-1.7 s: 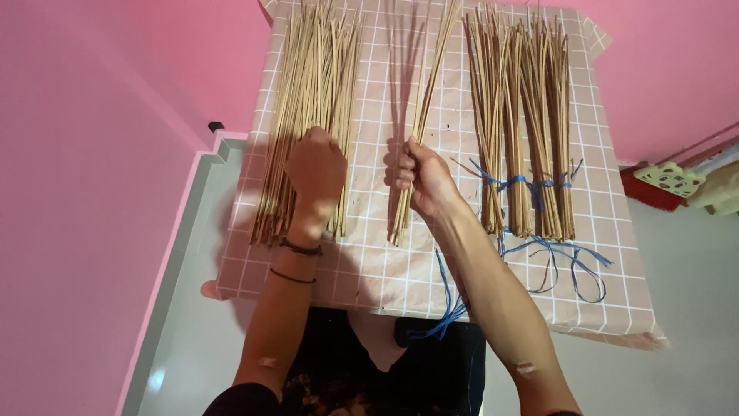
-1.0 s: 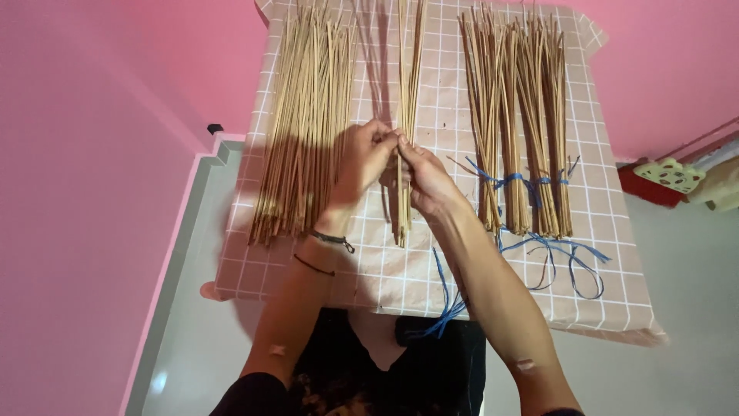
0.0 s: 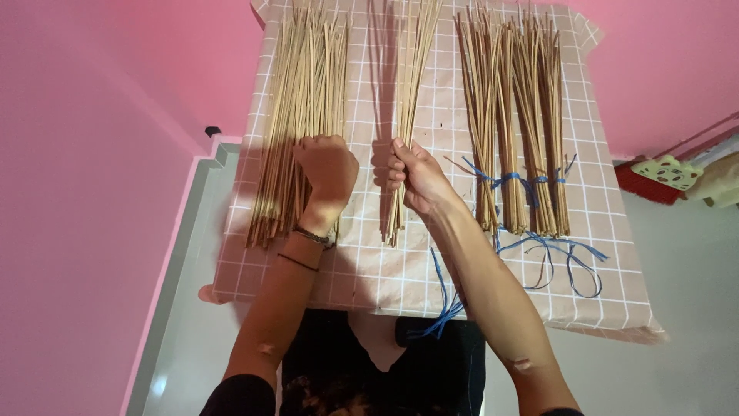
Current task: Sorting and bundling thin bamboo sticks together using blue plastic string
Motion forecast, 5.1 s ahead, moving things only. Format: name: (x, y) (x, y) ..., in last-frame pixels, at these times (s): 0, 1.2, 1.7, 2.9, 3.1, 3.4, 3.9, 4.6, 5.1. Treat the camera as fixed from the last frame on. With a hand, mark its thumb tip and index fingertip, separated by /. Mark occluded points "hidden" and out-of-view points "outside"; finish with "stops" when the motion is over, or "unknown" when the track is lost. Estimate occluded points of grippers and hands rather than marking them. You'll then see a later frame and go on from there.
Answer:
left hand: (340, 149)/(332, 150) (397, 137)/(401, 141) (386, 126)/(389, 117) (337, 160)/(334, 161) (349, 150)/(345, 155) (391, 133)/(393, 138) (393, 137)/(400, 138) (336, 147)/(326, 146) (339, 147)/(332, 148)
right hand: (399, 137)/(397, 149) (405, 136)/(396, 142) (407, 134)/(400, 139) (411, 129)/(413, 153) (410, 129)/(407, 150) (402, 130)/(400, 148) (397, 139)/(396, 155) (402, 134)/(398, 146) (402, 137)/(398, 148)

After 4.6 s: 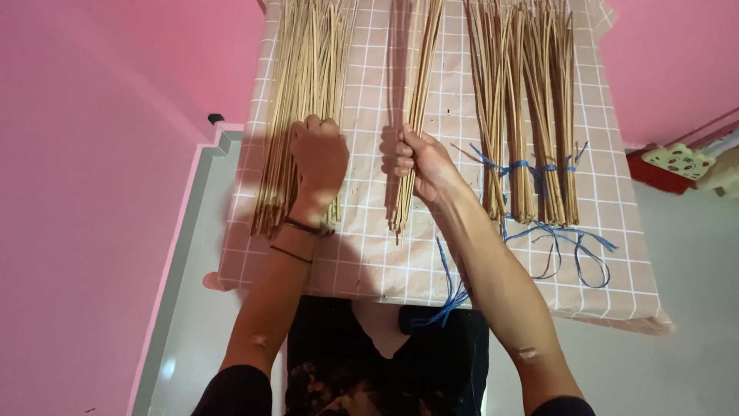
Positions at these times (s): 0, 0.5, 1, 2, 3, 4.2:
left hand: (339, 135)/(329, 133) (342, 135)/(335, 136) (360, 135)/(353, 140) (402, 118)/(402, 119) (338, 143)/(330, 144) (406, 140)/(402, 133)
right hand: (407, 122)/(402, 134) (407, 124)/(402, 136) (408, 125)/(402, 137) (415, 128)/(403, 132) (411, 131)/(423, 142) (422, 114)/(412, 136)

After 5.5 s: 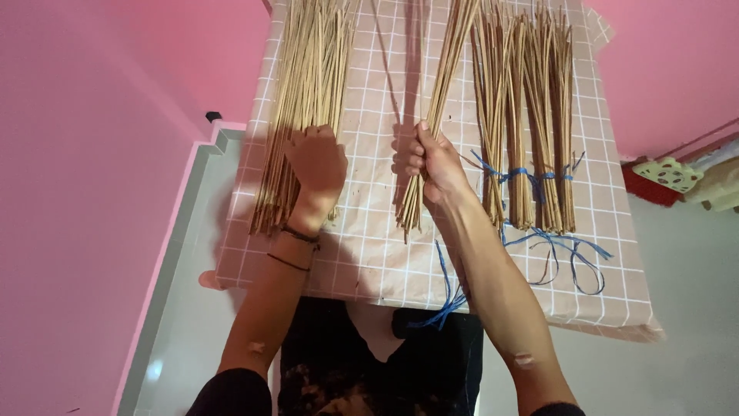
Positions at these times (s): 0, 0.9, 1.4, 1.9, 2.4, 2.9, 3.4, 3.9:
left hand: (339, 145)/(326, 136) (383, 122)/(386, 131) (419, 134)/(422, 132) (419, 131)/(418, 109) (346, 146)/(339, 142) (341, 146)/(336, 135) (342, 137)/(340, 130) (411, 145)/(414, 138)

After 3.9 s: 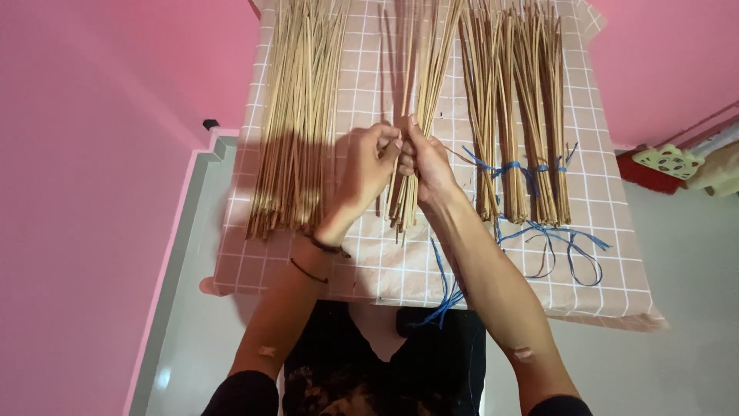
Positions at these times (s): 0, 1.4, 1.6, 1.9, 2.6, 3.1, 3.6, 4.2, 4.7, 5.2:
untied bunch of bamboo sticks: (419, 113) (429, 120) (427, 119) (427, 119) (423, 115) (436, 111) (438, 105) (461, 108) (449, 108) (437, 108)
left hand: (401, 144)/(404, 137) (317, 207)/(319, 197) (340, 172)/(337, 181) (365, 157)/(357, 162) (400, 171)/(395, 164) (422, 178)/(408, 166) (425, 168)/(422, 162) (342, 176)/(376, 160) (357, 171)/(375, 158) (371, 137)/(369, 138)
right hand: (413, 116)/(411, 140) (418, 117)/(419, 140) (415, 117)/(417, 140) (417, 114)/(414, 138) (407, 118)/(401, 139) (433, 110)/(418, 130) (432, 106)/(418, 130) (457, 100)/(441, 121) (439, 108)/(422, 132) (425, 108)/(423, 140)

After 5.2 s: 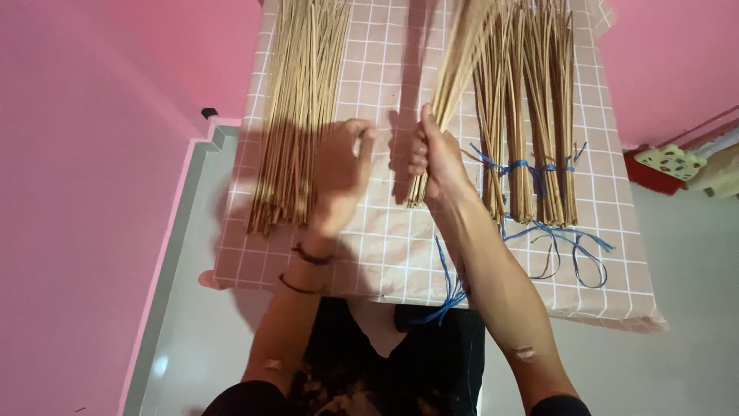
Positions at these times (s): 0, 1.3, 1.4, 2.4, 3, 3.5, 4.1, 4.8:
untied bunch of bamboo sticks: (442, 104) (428, 101) (428, 101) (423, 101) (423, 100) (427, 101) (405, 96) (407, 87)
left hand: (374, 132)/(371, 133) (331, 140)/(329, 138) (331, 142)/(330, 139) (405, 120)/(408, 122) (405, 125)/(409, 109) (441, 85)/(434, 91) (411, 37)/(423, 76) (424, 58)/(421, 87)
right hand: (431, 104)/(427, 136) (413, 113)/(414, 142) (413, 113)/(414, 142) (416, 107)/(403, 140) (414, 114)/(403, 135) (400, 134)/(412, 145) (394, 142)/(399, 154) (390, 145)/(396, 165)

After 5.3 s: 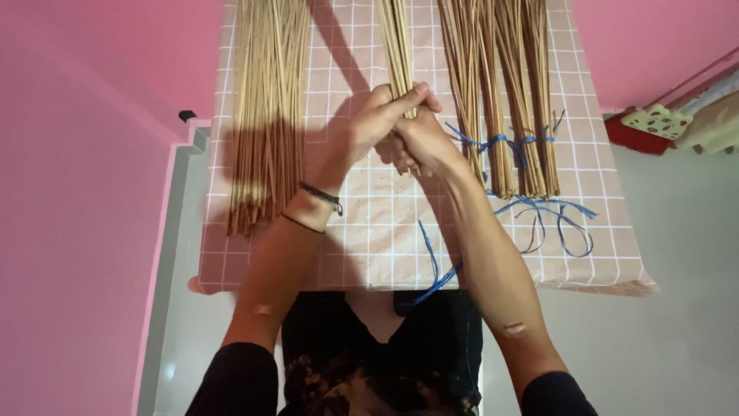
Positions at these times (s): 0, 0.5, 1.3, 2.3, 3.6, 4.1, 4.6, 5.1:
untied bunch of bamboo sticks: (401, 79) (386, 84) (384, 91) (381, 93) (389, 83) (397, 77) (408, 78) (401, 64)
blue plastic string: hidden hidden (448, 249) (451, 215) (443, 111) (410, 101) (423, 98) (406, 104)
bunch of blue plastic strings: (438, 281) (438, 281) (449, 272) (434, 212) (449, 238) stops
left hand: (426, 87)/(425, 90) (396, 90)/(411, 110) (395, 86)/(399, 109) (394, 89)/(399, 112) (400, 95)/(396, 122) (407, 112)/(413, 117) (399, 106)/(414, 129) (392, 99)/(420, 117)
right hand: (387, 117)/(395, 137) (403, 172)/(409, 158) (466, 268)/(450, 263) (445, 215)/(438, 202) (436, 62)/(423, 72) (383, 71)/(388, 96) (395, 59)/(402, 88) (371, 82)/(382, 97)

